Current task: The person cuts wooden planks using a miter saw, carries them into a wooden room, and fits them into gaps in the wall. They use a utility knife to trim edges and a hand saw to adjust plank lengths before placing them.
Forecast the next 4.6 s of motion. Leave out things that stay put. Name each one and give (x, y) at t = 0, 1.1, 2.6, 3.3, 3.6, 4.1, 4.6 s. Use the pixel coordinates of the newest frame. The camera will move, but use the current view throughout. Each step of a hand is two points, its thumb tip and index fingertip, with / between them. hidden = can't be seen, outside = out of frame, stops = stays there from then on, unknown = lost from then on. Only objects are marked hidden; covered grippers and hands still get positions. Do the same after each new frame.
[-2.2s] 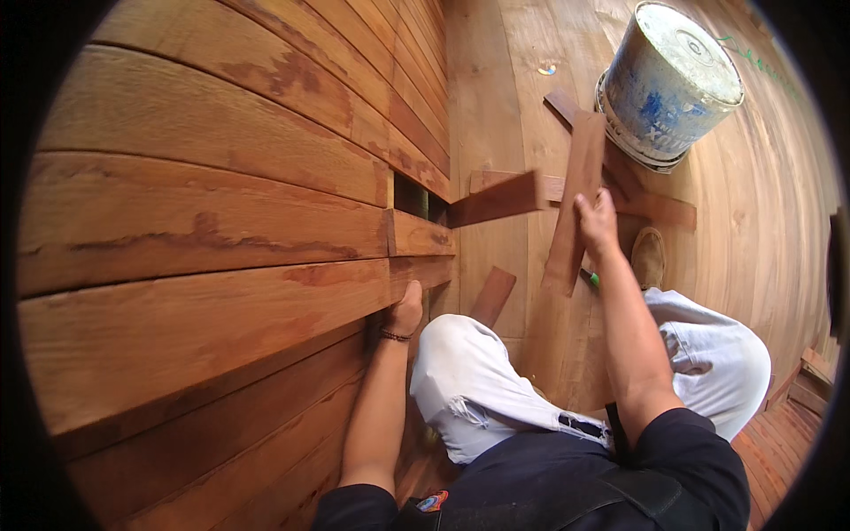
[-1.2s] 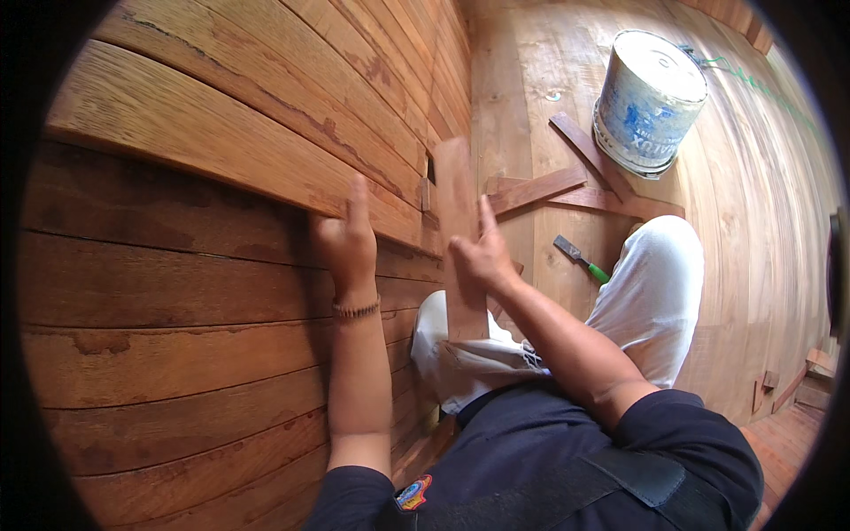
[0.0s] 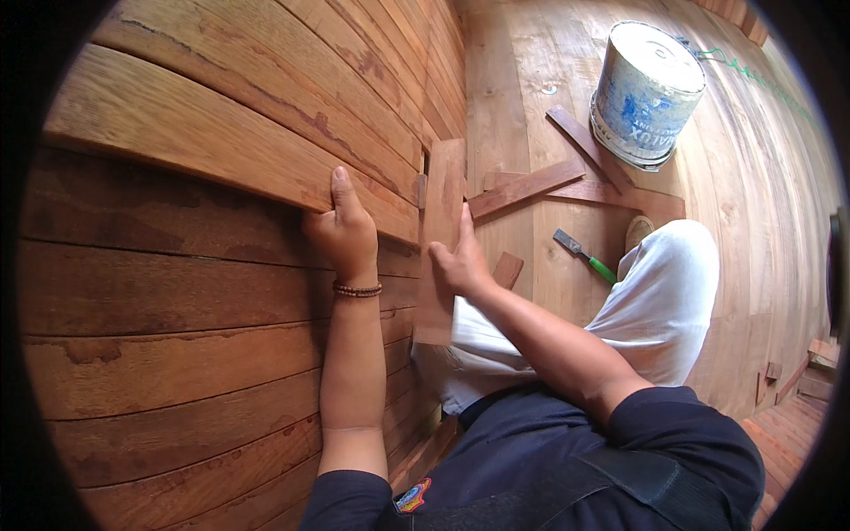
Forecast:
flat reddish wooden plank: (441, 239) (537, 210) stops
short brown wooden plank: (421, 191) (435, 210) (432, 209) (432, 205) (432, 202) (431, 205) (443, 204)
left hand: (336, 169)/(333, 164) (313, 188)/(290, 180) (319, 186)/(290, 178) (318, 186)/(288, 178) (318, 185)/(288, 179) (462, 269)/(432, 242) (452, 223)/(426, 206)
right hand: (440, 237)/(478, 198) (447, 231)/(437, 192) (443, 230)/(437, 197) (429, 228)/(428, 184) (422, 227)/(424, 179) (431, 228)/(436, 187) (562, 243)/(569, 238)

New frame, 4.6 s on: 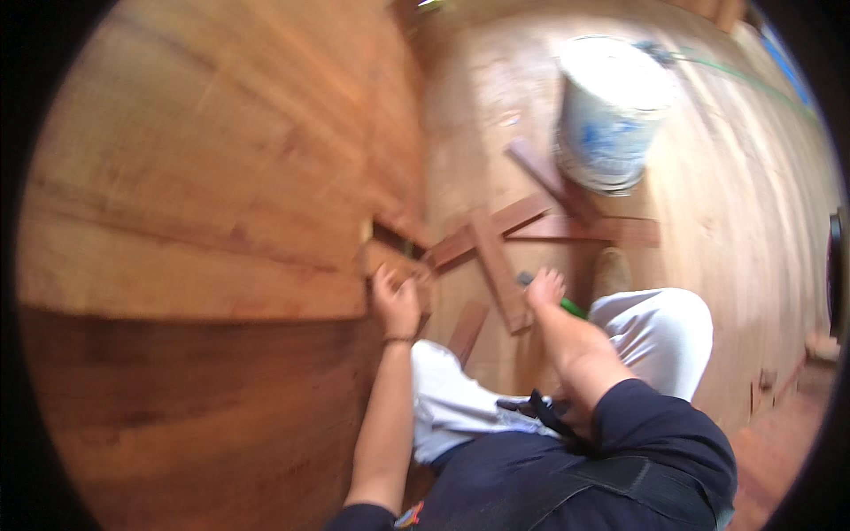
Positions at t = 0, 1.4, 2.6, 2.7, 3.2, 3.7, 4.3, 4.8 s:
short brown wooden plank: (396, 265) (573, 174) hidden hidden hidden hidden hidden hidden
left hand: (408, 283)/(381, 267) (595, 177)/(576, 184) unknown
right hand: (528, 283)/(535, 276) (649, 259)/(643, 240) unknown

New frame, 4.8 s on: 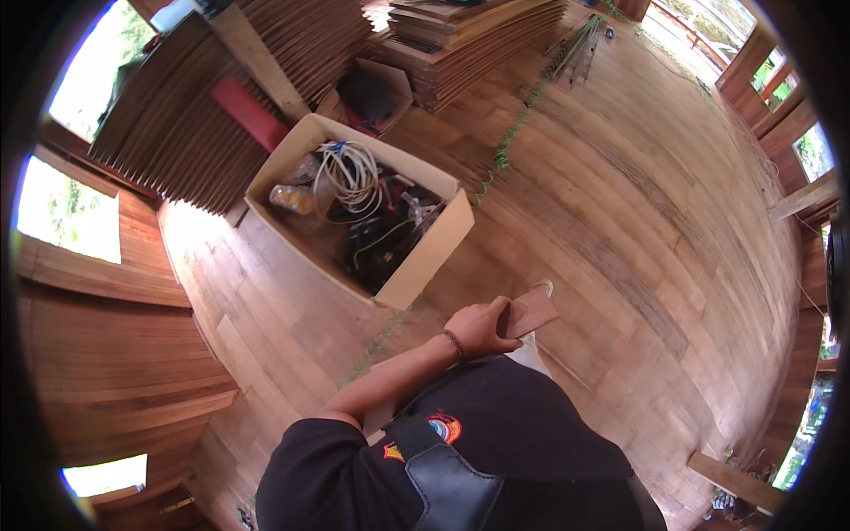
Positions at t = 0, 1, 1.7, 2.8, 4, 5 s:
short brown wooden plank: (521, 316) (619, 52) (633, 29) outside outside outside
left hand: (519, 346)/(506, 305) (626, 58)/(610, 51) (640, 32)/(626, 30) outside outside outside
right hand: (561, 428)/(557, 433) (653, 202)/(653, 205) (688, 90)/(687, 92) (672, 45)/(671, 47) (653, 32)/(653, 33) outside

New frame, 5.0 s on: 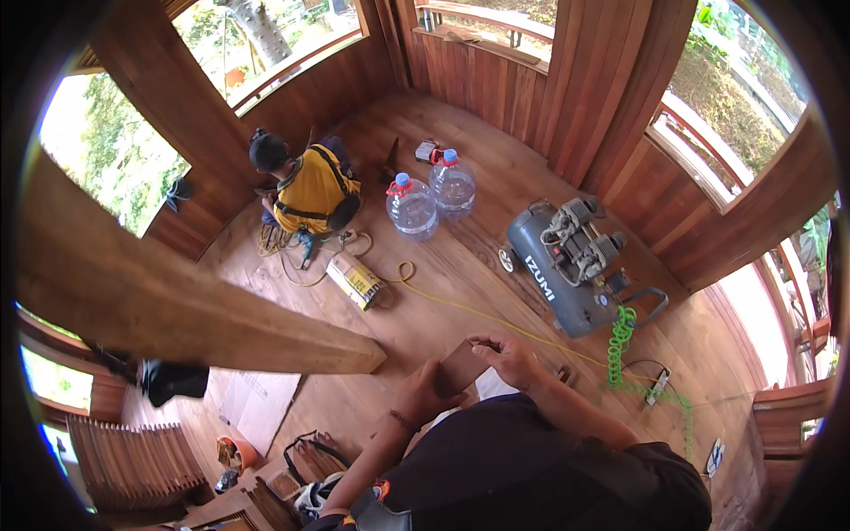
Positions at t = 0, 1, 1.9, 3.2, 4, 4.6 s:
short brown wooden plank: (460, 369) (476, 94) (450, 79) (432, 118) (419, 121) (369, 73)
hand saw: (390, 162) (390, 162) (390, 162) (389, 165) (386, 115) (388, 49)
left hand: (465, 398)/(442, 365) (468, 102)/(462, 91) (410, 71)/(419, 65) (427, 118)/(436, 122) (419, 113)/(420, 126) (378, 70)/(363, 76)
right hand: (475, 351)/(470, 341) (491, 90)/(490, 94) (491, 82)/(491, 85) (393, 183)/(390, 186) (390, 114)/(387, 115) (404, 42)/(406, 43)

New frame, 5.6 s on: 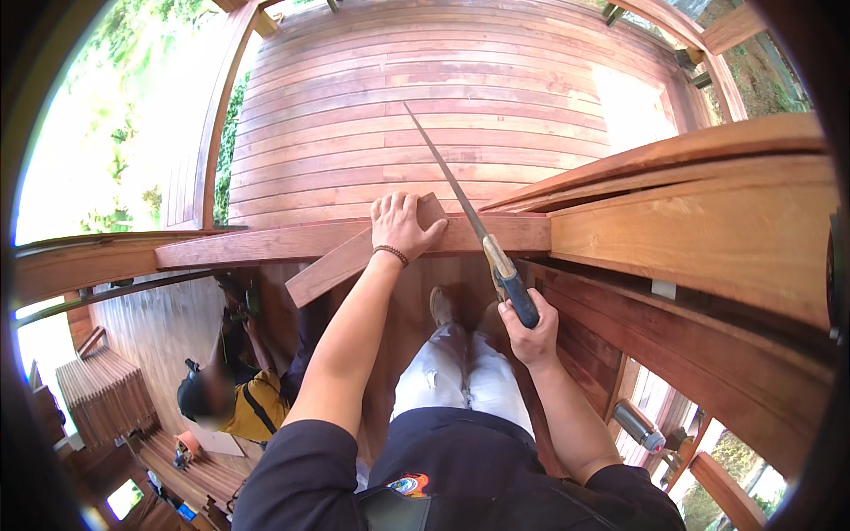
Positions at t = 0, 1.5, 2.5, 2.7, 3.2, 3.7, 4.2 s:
short brown wooden plank: (361, 252) (353, 261) (351, 263) stops
hand saw: (478, 226) (495, 179) (493, 193) (495, 191) (495, 171) (467, 165) (477, 172)
left hand: (439, 221)/(416, 197) (421, 206)/(411, 220) stops
right hand: (505, 305)/(512, 310) (499, 340)/(508, 338) (500, 347)/(512, 346) (501, 343)/(513, 342) (509, 332)/(519, 333) (499, 336)/(509, 337) (494, 335)/(504, 334)

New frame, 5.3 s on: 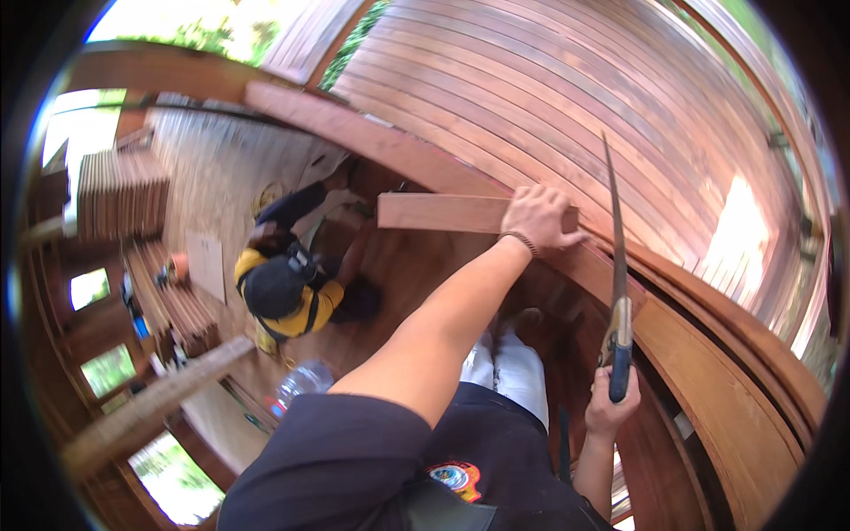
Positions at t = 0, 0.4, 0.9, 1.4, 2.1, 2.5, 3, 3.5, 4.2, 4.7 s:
short brown wooden plank: (471, 214) (483, 275) (461, 512) (387, 438) (350, 487) (338, 503) (350, 519) outside outside outside
hand saw: (620, 279) (610, 311) (429, 389) (291, 390) (316, 473) (325, 495) (351, 526) (322, 509) (302, 516) (308, 529)
left hand: (583, 233)/(562, 204) (563, 295)/(545, 246) (491, 529)/(447, 504) outside outside (361, 509)/(353, 506) (370, 517)/(364, 520) outside outside outside
right hand: (602, 368)/(604, 374) (599, 391)/(613, 385) (479, 458)/(490, 439) (380, 439)/(371, 424) (345, 463)/(330, 455) (348, 486)/(335, 482) (351, 524)/(345, 517) (317, 509)/(324, 505) (304, 518)/(306, 514) (311, 530)/(311, 528)

